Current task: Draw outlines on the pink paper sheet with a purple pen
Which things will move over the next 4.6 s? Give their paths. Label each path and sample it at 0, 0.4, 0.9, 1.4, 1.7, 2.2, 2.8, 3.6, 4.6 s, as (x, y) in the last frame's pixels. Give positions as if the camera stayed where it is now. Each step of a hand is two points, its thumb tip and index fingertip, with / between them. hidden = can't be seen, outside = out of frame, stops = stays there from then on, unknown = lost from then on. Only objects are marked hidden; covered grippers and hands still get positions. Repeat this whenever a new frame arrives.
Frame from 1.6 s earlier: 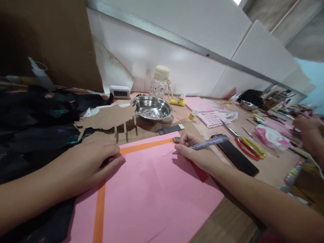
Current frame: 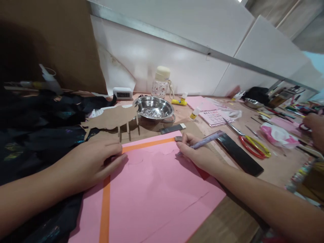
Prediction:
purple pen: (200, 144) (190, 161) (167, 156) (162, 158) (162, 159) (165, 157) stops
right hand: (173, 143)/(186, 148) (153, 165)/(160, 163) (134, 164)/(149, 163) (129, 164)/(146, 165) (130, 164)/(146, 164) (134, 164)/(148, 162) stops

